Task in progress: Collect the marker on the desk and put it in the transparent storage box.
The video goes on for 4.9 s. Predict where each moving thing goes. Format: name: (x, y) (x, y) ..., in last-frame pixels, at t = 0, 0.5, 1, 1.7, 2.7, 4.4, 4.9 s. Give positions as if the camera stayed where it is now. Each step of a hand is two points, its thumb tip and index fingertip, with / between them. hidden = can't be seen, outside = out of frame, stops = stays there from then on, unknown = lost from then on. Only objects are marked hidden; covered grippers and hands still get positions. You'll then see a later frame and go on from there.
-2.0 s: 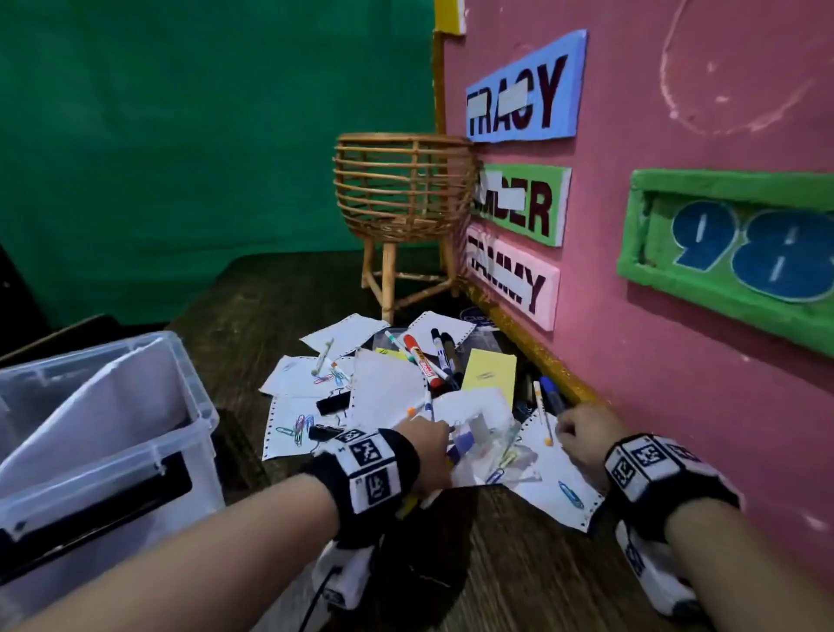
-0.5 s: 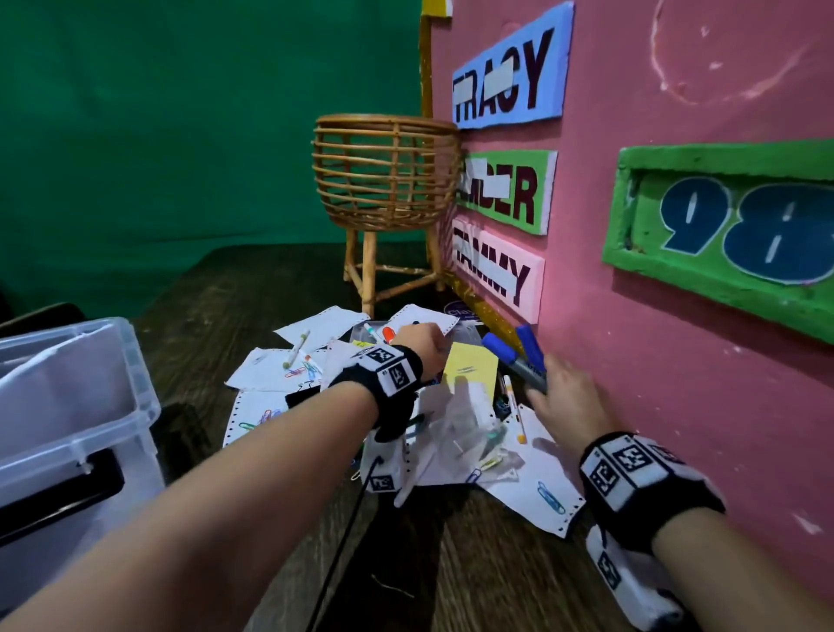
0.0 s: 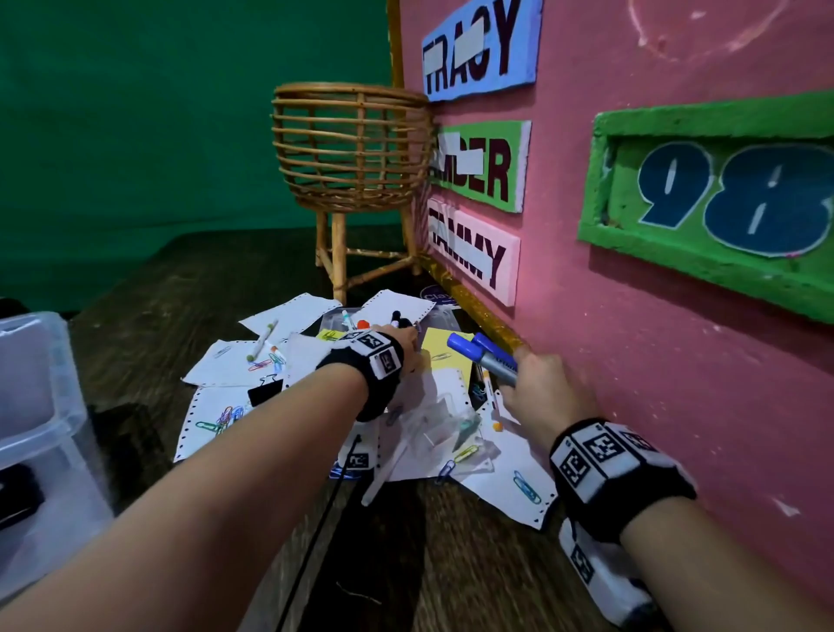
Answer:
bunch of thick markers: (487, 357) (511, 343) (495, 350) (502, 345) (388, 390) hidden hidden
left hand: (419, 355)/(408, 354) (408, 369)/(391, 382) (464, 390)/(435, 402) (368, 367)/(363, 348) (399, 480)/(396, 471) unknown
right hand: (506, 378)/(512, 364) (500, 357)/(522, 367) (486, 375)/(505, 361) (506, 381)/(508, 356) (318, 405)/(334, 401) unknown

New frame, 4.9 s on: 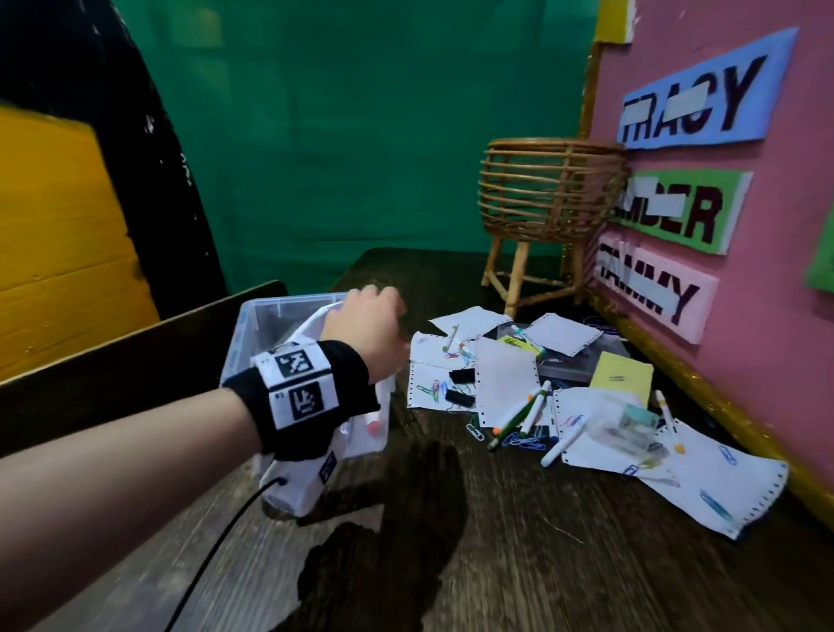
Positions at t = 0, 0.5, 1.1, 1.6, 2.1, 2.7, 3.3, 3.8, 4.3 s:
bunch of thin white markers and pens: (526, 413) (526, 413) (532, 407) (529, 388) (497, 375) (511, 401) (532, 372) (545, 367) (559, 373)

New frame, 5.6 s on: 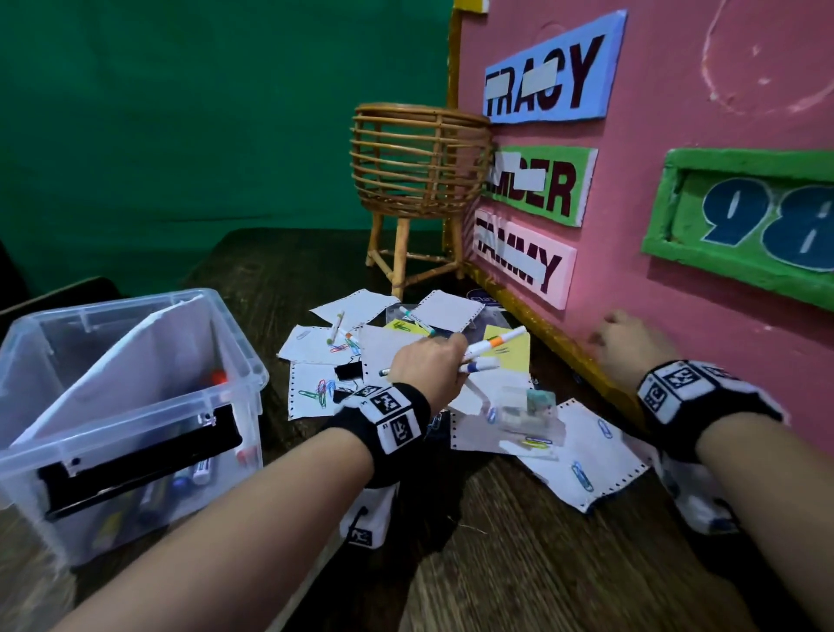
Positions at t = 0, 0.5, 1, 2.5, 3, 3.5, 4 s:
bunch of thin white markers and pens: (474, 356) (467, 334) (468, 334) (474, 298) (500, 312) (531, 335) (530, 339)
left hand: (467, 355)/(457, 343) (456, 339)/(446, 330) (470, 338)/(447, 341) (513, 283)/(515, 310) (541, 326)/(528, 335) (532, 366)/(537, 362) (538, 397)/(547, 384)
right hand: (600, 348)/(591, 341) (553, 374)/(527, 362) (563, 375)/(546, 373) (512, 357)/(522, 374) (542, 330)/(508, 345) (513, 340)/(529, 379) (516, 338)/(524, 358)

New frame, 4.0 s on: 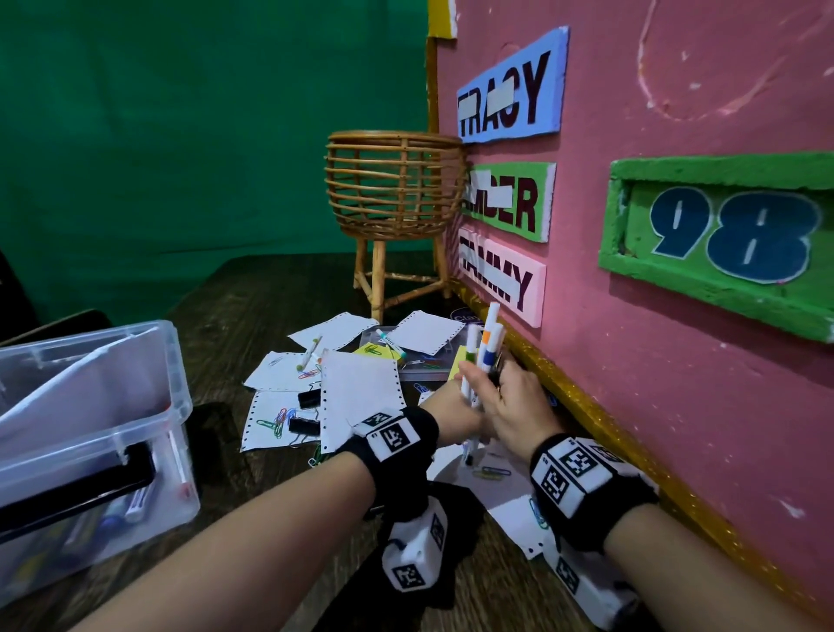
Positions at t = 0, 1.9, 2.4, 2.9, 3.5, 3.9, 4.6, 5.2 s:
bunch of thin white markers and pens: (481, 362) (486, 345) (485, 346) (489, 340) (486, 333) (476, 348) (480, 349) (448, 358)
left hand: (494, 423)/(505, 409) (316, 387)/(297, 368) (416, 344)/(402, 339) (394, 375)/(397, 336) (471, 362)/(477, 374) (434, 366)/(435, 366) (343, 391)/(326, 380) (411, 392)/(414, 385)
right hand: (461, 362)/(472, 382) (485, 373)/(494, 343) (487, 374)/(492, 342) (485, 364)/(494, 354) (463, 345)/(484, 355) (463, 369)/(462, 368) (469, 363)/(475, 357) (416, 385)/(429, 376)

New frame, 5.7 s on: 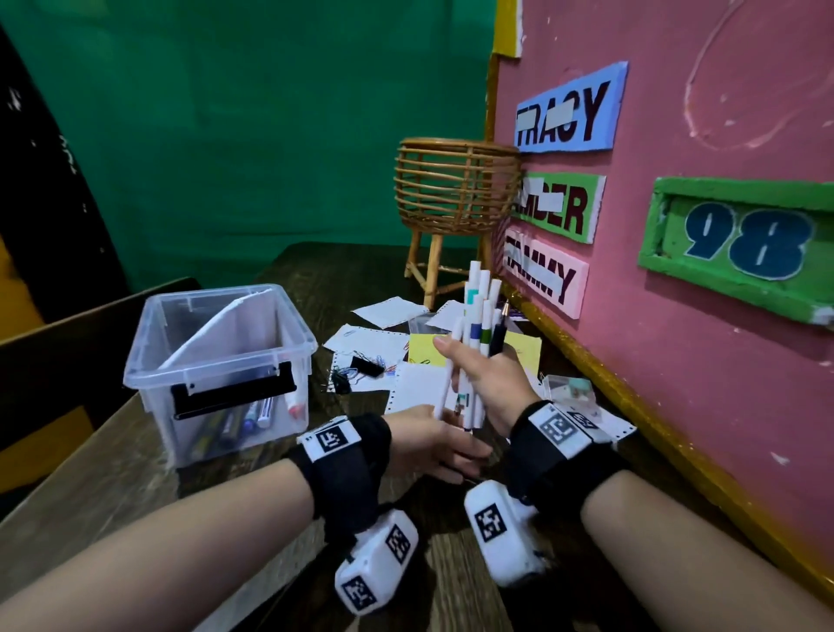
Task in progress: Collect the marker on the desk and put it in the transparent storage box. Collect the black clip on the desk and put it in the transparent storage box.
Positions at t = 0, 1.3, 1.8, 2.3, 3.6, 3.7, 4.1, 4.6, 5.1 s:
bunch of thin white markers and pens: (477, 339) hidden hidden hidden (264, 412) stops
black binder clip: (367, 366) (367, 366) (367, 366) (367, 366) hidden hidden (456, 428) (447, 401) (460, 399)

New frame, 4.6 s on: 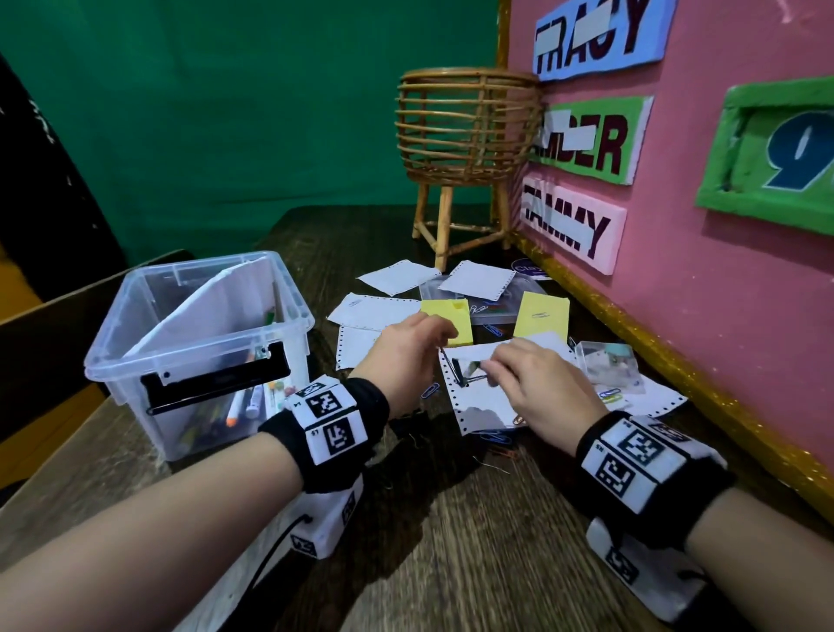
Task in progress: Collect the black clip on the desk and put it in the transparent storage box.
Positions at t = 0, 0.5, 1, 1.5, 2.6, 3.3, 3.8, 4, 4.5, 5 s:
black binder clip: (465, 370) (479, 367) (484, 350) (466, 389) (481, 397) (468, 387) (459, 394) (459, 388) (464, 391) (448, 389)
left hand: (428, 339)/(452, 330) (431, 364)/(438, 370) (442, 382)/(486, 333) (454, 404)/(504, 340) (436, 449)/(426, 405) (469, 371)/(451, 368) (454, 362)/(453, 367) (468, 419)/(475, 389) (463, 414)/(459, 378) (448, 402)/(463, 387)
right hand: (480, 358)/(490, 379) (491, 354)/(508, 363) (459, 369)/(497, 376) (463, 406)/(476, 390) (473, 368)/(487, 379) (440, 418)/(450, 402) (446, 405)/(463, 415) (462, 399)/(489, 406) (465, 397)/(458, 380) (455, 413)/(461, 416)

